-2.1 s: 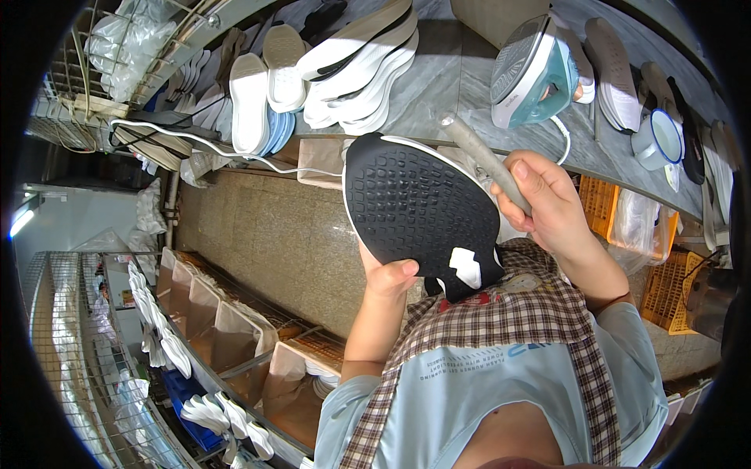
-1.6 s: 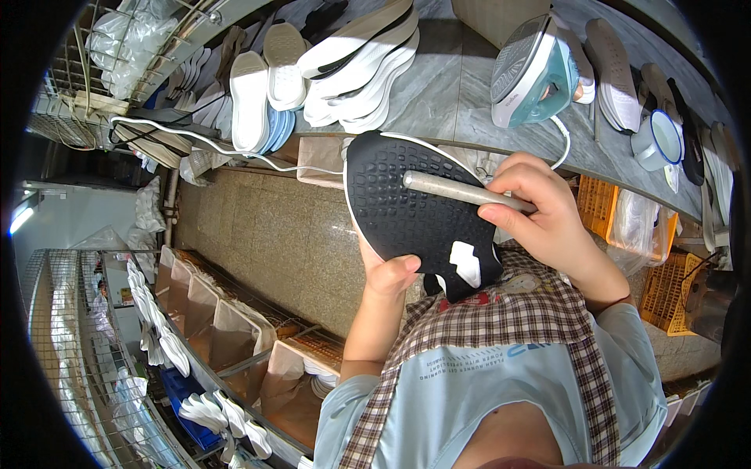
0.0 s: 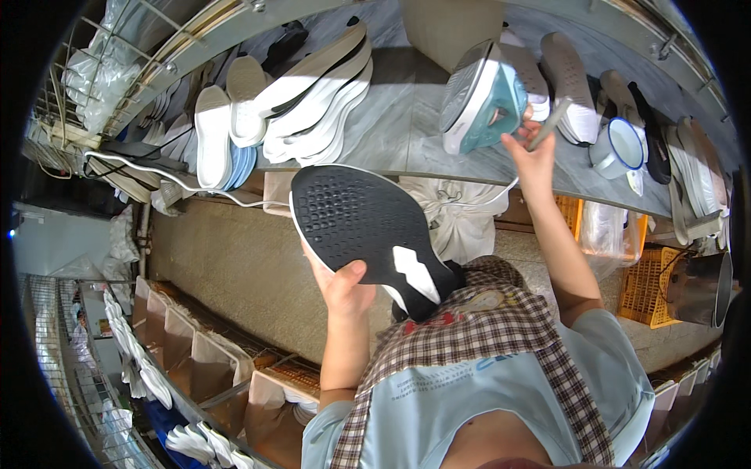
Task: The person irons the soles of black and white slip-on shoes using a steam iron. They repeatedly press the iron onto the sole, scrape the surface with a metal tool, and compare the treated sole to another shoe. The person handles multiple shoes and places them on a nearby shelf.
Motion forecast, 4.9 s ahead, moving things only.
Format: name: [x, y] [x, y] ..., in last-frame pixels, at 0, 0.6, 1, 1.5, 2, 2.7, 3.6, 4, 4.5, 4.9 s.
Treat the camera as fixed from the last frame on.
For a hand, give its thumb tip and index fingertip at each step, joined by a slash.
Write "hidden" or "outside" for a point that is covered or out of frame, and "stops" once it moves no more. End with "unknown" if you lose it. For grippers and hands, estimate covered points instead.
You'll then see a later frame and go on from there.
teal and white steam iron: [485, 101] [476, 114] [441, 156] [427, 172] [427, 176] [426, 173] [442, 153] [469, 95] [477, 102] [477, 102]
metal rod tool: [548, 125] [544, 100] [540, 112] [520, 125] [519, 130] [518, 128] [525, 105] [539, 93] [546, 122] [422, 228]
black and white shoe sole: [375, 237] [355, 245] [351, 247] [354, 249] [354, 254] [354, 253] [351, 253] [365, 253] [374, 247] [375, 253]
left hand: [364, 263]/[322, 201] [352, 256]/[303, 219] [358, 262]/[305, 225] [368, 272]/[314, 232] [368, 277]/[315, 235] [368, 275]/[318, 235] [359, 275]/[306, 233] [354, 283]/[318, 223] [360, 280]/[329, 214] [365, 287]/[340, 218]
right hand: [504, 134]/[529, 124] [509, 126]/[524, 108] [499, 149]/[514, 125] [485, 159]/[499, 132] [489, 160]/[499, 133] [494, 159]/[498, 131] [492, 138]/[504, 119] [497, 103]/[512, 93] [517, 129]/[523, 119] [446, 240]/[454, 216]

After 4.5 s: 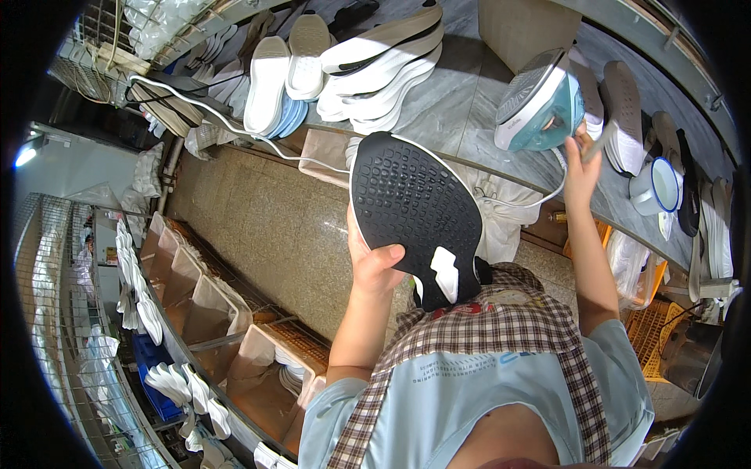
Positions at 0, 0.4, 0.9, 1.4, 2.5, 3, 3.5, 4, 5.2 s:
metal rod tool: [597, 143] [471, 209] [441, 202] [446, 194] [441, 196] [457, 167] [483, 167] [422, 218] [468, 240]
black and white shoe sole: [420, 218] [422, 222] [419, 232] [422, 230] hidden [431, 221] [430, 217] [374, 219] [351, 38]
left hand: [401, 246]/[381, 177] [404, 254]/[392, 182] [402, 269]/[382, 192] [400, 266]/[393, 187] unknown
right hand: [569, 142]/[576, 135] [491, 227]/[504, 206] [465, 219]/[472, 205] [472, 210]/[480, 207] [459, 218]/[468, 198] [476, 191]/[473, 181] [501, 184]/[490, 177] [415, 262]/[422, 228] [467, 266]/[471, 245]

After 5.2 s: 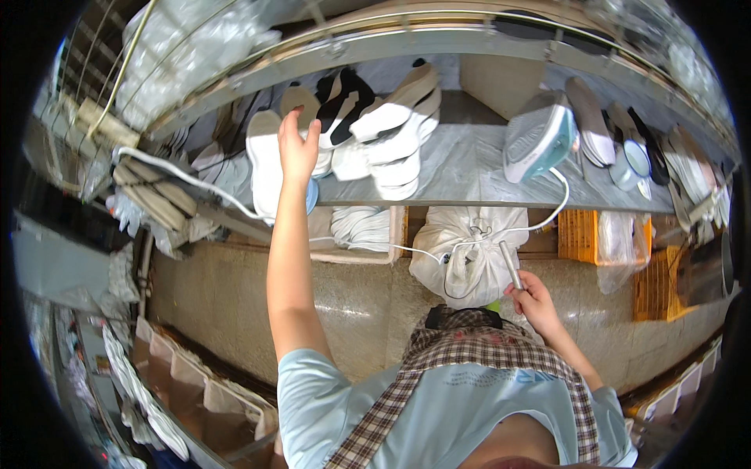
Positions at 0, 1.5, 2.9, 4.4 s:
metal rod tool: [512, 267] [605, 167] [585, 179] [585, 179]
black and white shoe sole: [402, 176] [402, 176] [399, 230] [434, 200]
black and white shoe sole: [399, 161] [399, 161] [376, 250] [401, 275]
black and white shoe sole: [397, 142] [397, 142] [354, 262] hidden
left hand: [315, 123]/[298, 110] [394, 152]/[385, 117] [363, 269]/[358, 241] [374, 283]/[377, 261]
right hand: [516, 289]/[512, 271] [591, 195]/[592, 183] [444, 324]/[443, 263] [515, 214]/[463, 208]

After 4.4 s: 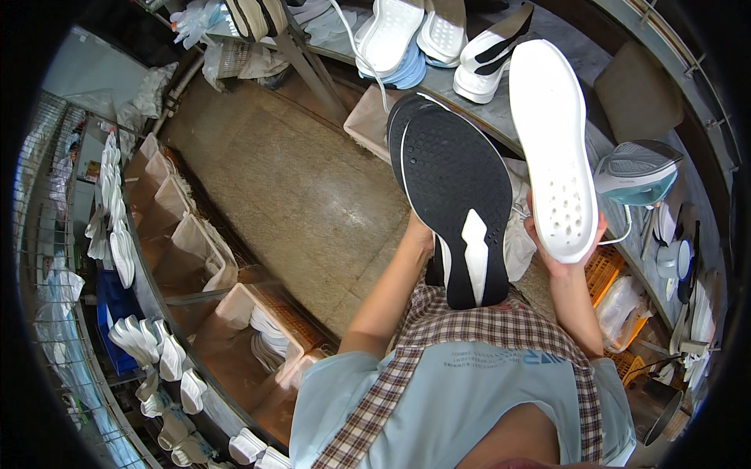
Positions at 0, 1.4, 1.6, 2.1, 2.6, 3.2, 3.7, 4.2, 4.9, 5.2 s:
black and white shoe sole: [554, 150] [536, 123] [538, 124] [538, 124] [538, 124] hidden hidden hidden hidden hidden
black and white shoe sole: [460, 199] [449, 205] [445, 207] [440, 211] [428, 198] [565, 124] [565, 121] [542, 120] [535, 123] [535, 123]
black and white shoe sole: hidden hidden hidden hidden hidden [426, 208] [427, 204] [422, 201] [487, 164] [567, 133]
left hand: [437, 189]/[445, 172] [428, 192]/[436, 177] [424, 194]/[435, 181] [402, 204]/[432, 184] [389, 199]/[421, 179] [387, 206]/[415, 185] [392, 196]/[418, 183] [381, 191]/[412, 176] [370, 197]/[403, 170] [364, 199]/[394, 170]
right hand: [603, 214]/[566, 176] [562, 162]/[524, 165] [558, 179]/[527, 184] [506, 248]/[504, 203] [505, 230]/[520, 190] [608, 192]/[603, 174] [614, 216]/[604, 191] [543, 177]/[541, 156] [539, 222]/[514, 199] [587, 202]/[559, 181]

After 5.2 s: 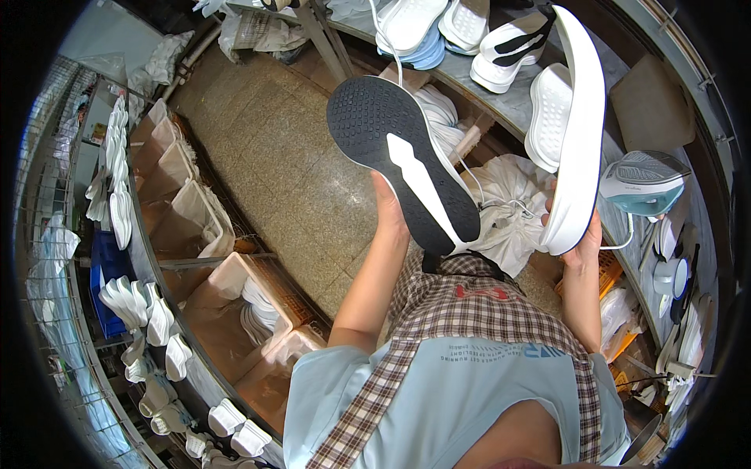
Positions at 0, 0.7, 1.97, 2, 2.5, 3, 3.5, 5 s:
black and white shoe sole: [578, 131] [567, 153] [524, 165] [527, 165] [545, 182] [583, 185] [583, 185] [600, 223]
black and white shoe sole: [402, 163] [401, 154] [472, 163] [475, 163] [500, 190] [534, 193] [538, 194] [533, 117]
black and white shoe sole: hidden [382, 163] [418, 142] [421, 142] [428, 157] [423, 156] [423, 169] [529, 84]
left hand: [370, 171]/[403, 148] [380, 178]/[390, 144] [448, 195]/[424, 154] [449, 196]/[425, 154] [438, 192]/[428, 158] [431, 186]/[423, 155] [403, 163]/[425, 155] [525, 82]/[535, 96]
right hand: [592, 202]/[566, 179] [560, 247]/[550, 199] [520, 229]/[501, 195] [523, 229]/[502, 196] [553, 230]/[518, 200] [558, 212]/[533, 193] [568, 201]/[544, 181] [587, 273]/[598, 244]

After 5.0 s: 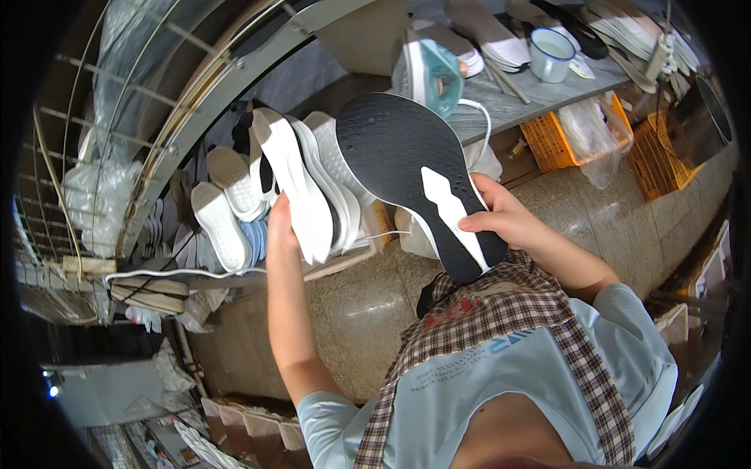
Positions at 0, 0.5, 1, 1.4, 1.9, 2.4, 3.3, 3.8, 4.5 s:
teal and white steam iron: [427, 75] [427, 75] [427, 75] [427, 75] [427, 75] [422, 82] [396, 140] stops
metal rod tool: [509, 83] [509, 83] [509, 83] [509, 83] [510, 64] [466, 59] [436, 103] stops
black and white shoe sole: [422, 183] [446, 175] [410, 180] [357, 220] [334, 197] [321, 205] [313, 211] stops
black and white shoe sole: [325, 191] [336, 163] hidden hidden hidden hidden hidden hidden hidden
black and white shoe sole: [295, 185] [323, 147] [322, 129] stops
left hand: [293, 187]/[307, 183] [312, 146]/[316, 152] [351, 209]/[320, 168] [365, 234]/[332, 211] [331, 205]/[299, 193] [326, 212]/[290, 210] [356, 206]/[307, 218] [363, 204]/[312, 218] [362, 204]/[309, 219]
right hand: [460, 223]/[450, 185] [480, 214]/[471, 181] [449, 226]/[438, 188] [491, 111]/[496, 95] [507, 85]/[513, 83] [449, 87]/[446, 74] [449, 117]/[426, 99] stops

